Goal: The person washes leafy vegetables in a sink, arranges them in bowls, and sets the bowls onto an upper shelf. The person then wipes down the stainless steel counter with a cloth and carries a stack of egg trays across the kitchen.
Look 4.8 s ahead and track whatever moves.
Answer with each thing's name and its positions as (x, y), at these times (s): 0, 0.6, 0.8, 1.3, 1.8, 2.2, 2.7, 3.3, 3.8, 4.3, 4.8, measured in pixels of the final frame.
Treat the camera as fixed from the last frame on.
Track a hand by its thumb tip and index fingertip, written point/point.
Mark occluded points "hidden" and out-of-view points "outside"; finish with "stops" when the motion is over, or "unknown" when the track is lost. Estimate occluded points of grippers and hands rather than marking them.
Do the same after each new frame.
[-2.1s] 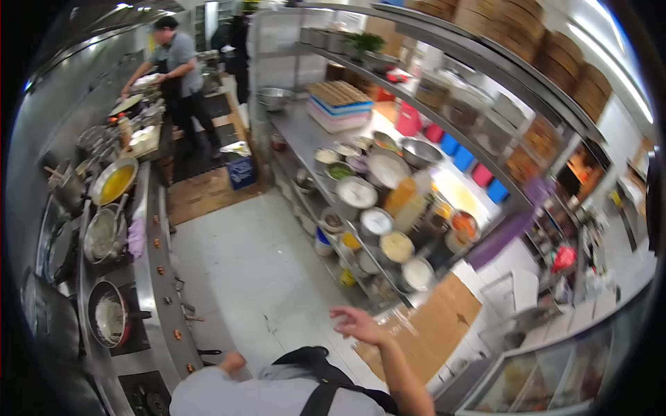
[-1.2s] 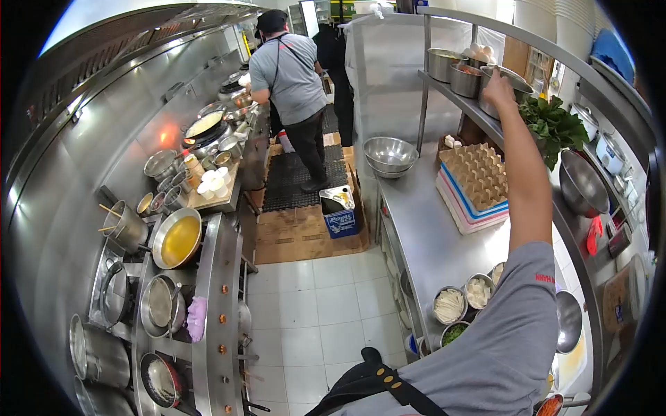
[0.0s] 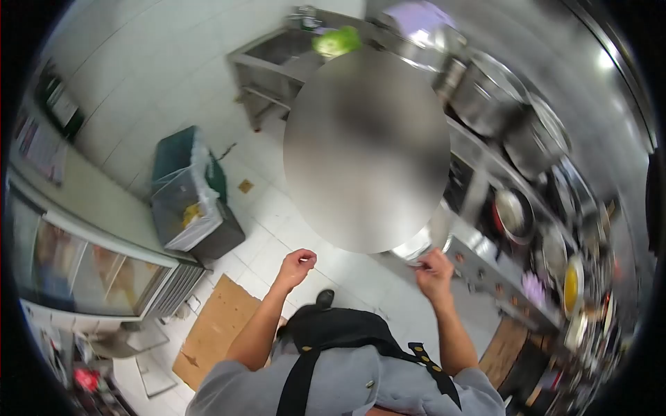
stainless steel pot: (418, 239) (333, 66) (328, 67) (325, 58) stops
bunch of bok choy: hidden (340, 42) (340, 42) (341, 39) (327, 11) (292, 55) (338, 49) (343, 48) (345, 47) (347, 50) outside
left hand: (316, 260)/(317, 257) (262, 120)/(263, 120) (270, 84)/(269, 86) (333, 44)/(331, 45) (319, 11)/(321, 14) (291, 54)/(292, 56) (322, 50)/(329, 45) (333, 46)/(333, 51) (340, 44)/(340, 49) (340, 47)/(341, 51) (320, 1)/(325, 0)
right hand: (421, 264)/(425, 262) (329, 80)/(331, 79) (324, 74)/(328, 71) (336, 41)/(351, 43) (318, 13)/(325, 15) (287, 51)/(290, 55) (321, 53)/(331, 52) (341, 51)/(352, 56) (345, 47)/(353, 55) (346, 50)/(354, 58) (324, 1)/(332, 2)

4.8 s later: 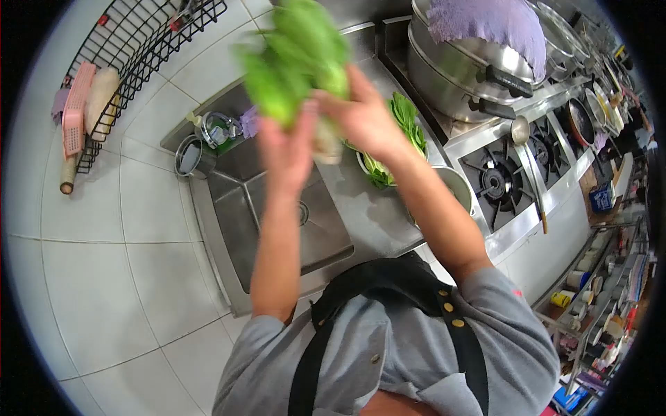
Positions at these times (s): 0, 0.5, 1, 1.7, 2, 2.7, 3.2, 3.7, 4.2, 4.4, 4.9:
bunch of bok choy: (300, 73) (295, 199) (466, 181) (463, 198) (465, 205) (388, 127) (386, 121) (238, 159) (416, 115) (456, 144) (452, 197)
left hand: (314, 110)/(301, 90) (306, 219)/(292, 205) (445, 199)/(456, 166) (445, 224)/(446, 217) (471, 196)/(464, 174) (383, 143)/(375, 146) (389, 130)/(386, 129) (259, 189)/(262, 178) (410, 169)/(414, 145) (438, 179)/(442, 153) (433, 199)/(449, 165)
right hand: (320, 100)/(325, 77) (307, 213)/(311, 196) (456, 212)/(471, 183) (458, 238)/(467, 212) (476, 191)/(487, 170) (407, 143)/(419, 135) (397, 136)/(405, 127) (267, 198)/(267, 182) (422, 156)/(419, 126) (461, 171)/(459, 146) (463, 198)/(463, 175)

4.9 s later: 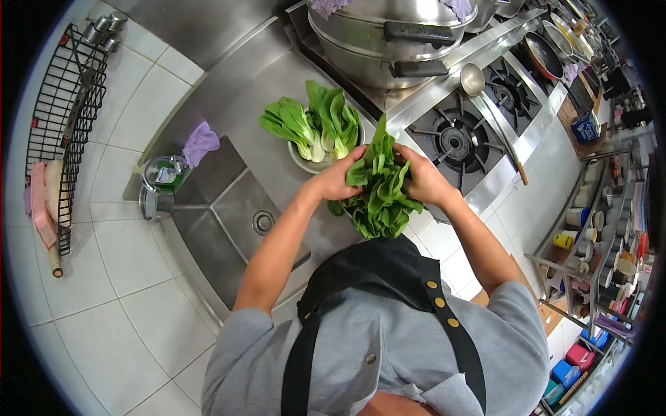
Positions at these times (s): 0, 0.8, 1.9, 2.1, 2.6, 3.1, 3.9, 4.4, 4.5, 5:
stainless steel pot: (377, 200) (377, 200) (377, 200) (377, 200) (357, 205) (353, 195) (343, 189) stops
bunch of bok choy: (381, 187) (364, 207) (373, 218) (369, 216) (368, 212) (360, 190) (367, 220) (373, 215) (373, 214) (365, 209)
left hand: (363, 191)/(375, 149) (306, 204)/(303, 193) (371, 226)/(370, 197) (355, 236)/(357, 206) (341, 228)/(327, 179) (343, 215)/(333, 167) (357, 195)/(352, 171) (348, 199)/(343, 185) (345, 190)/(341, 174) (295, 133)/(286, 135)
right hand: (398, 183)/(392, 157) (367, 151)/(351, 143) (389, 173)/(389, 159) (366, 186)/(352, 171) (380, 234)/(369, 187) (363, 220)/(359, 171) (326, 112)/(329, 107) (367, 185)/(365, 174) (370, 188)/(366, 177) (309, 111)/(317, 104)

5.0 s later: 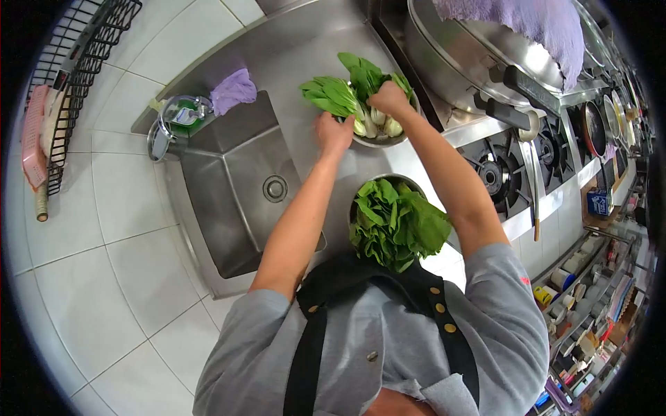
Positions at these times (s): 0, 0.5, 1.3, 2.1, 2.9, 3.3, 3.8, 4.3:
stainless steel pot: (387, 206) (387, 206) (387, 206) (387, 206) (387, 206) (401, 202) (383, 219) (383, 219)
bunch of bok choy: (398, 224) (398, 224) (404, 227) (390, 230) (412, 222) (398, 224) (392, 191) (384, 196)
left hand: (351, 118)/(338, 116) (337, 100)/(328, 96) (402, 194)/(397, 173) (398, 262)/(400, 255) (373, 223)/(399, 194) (383, 178)/(375, 175) (330, 173)/(334, 172) (342, 149)/(363, 147)
right hand: (374, 100)/(382, 95) (355, 95)/(362, 80) (428, 126)/(430, 113) (393, 207)/(371, 196) (366, 121)/(379, 87) (360, 113)/(355, 90) (476, 206)/(479, 173) (444, 212)/(443, 185)

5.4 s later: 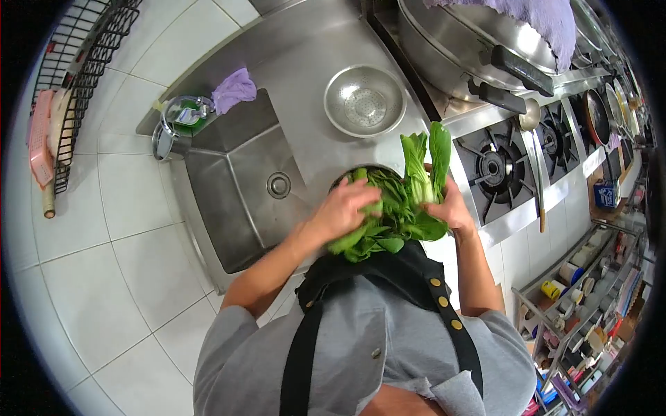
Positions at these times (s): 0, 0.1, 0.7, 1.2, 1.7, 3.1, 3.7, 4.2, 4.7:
stainless steel pot: (370, 192) (370, 192) (370, 192) (370, 192) (370, 192) (370, 192) (370, 192) (370, 192) (415, 339)
steel colander bowl: (364, 101) (364, 101) (364, 101) (364, 101) (364, 101) (37, 150) (82, 63) stops
bunch of bok choy: (387, 210) (388, 214) (371, 217) (371, 206) (374, 216) (372, 206) (372, 206) (372, 206) (428, 298)
left hand: (368, 211)/(377, 194) (367, 230)/(378, 216) (351, 240)/(362, 221) (350, 192)/(360, 164) (347, 199)/(361, 181) (181, 271)/(176, 260) (194, 255)/(192, 243) (283, 262)/(264, 228) (394, 338)/(439, 316)
right hand: (422, 204)/(422, 167) (428, 206)/(427, 168) (363, 199)/(335, 186) (365, 145)/(357, 119) (393, 181)/(378, 168) unknown

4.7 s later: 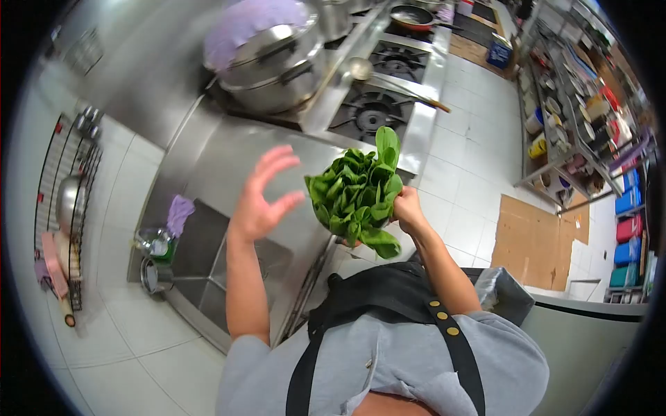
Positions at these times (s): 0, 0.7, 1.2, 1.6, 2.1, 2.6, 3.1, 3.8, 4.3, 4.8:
stainless steel pot: (362, 213) (510, 164) (555, 91) (552, 45) (569, 13) (583, 23) (590, 31) (591, 32) (590, 30) (587, 27)
bunch of bok choy: (357, 193) (525, 150) (560, 74) (559, 33) (571, 4) (588, 16) (596, 25) (596, 26) (592, 20) (592, 19)
left hand: (317, 207)/(312, 156) (547, 134)/(554, 138) (531, 73)/(527, 61) (555, 45)/(548, 30) (569, 12)/(565, 3) (581, 19)/(578, 13) (576, 20)/(575, 16) (582, 15)/(583, 15) (589, 24)/(591, 26) (590, 26)/(591, 27)
right hand: (385, 192)/(379, 196) (539, 168)/(540, 170) (566, 90)/(564, 87) (562, 47)/(561, 45) (576, 14)/(575, 13) (590, 25)/(591, 27) (594, 28)/(596, 32) unknown

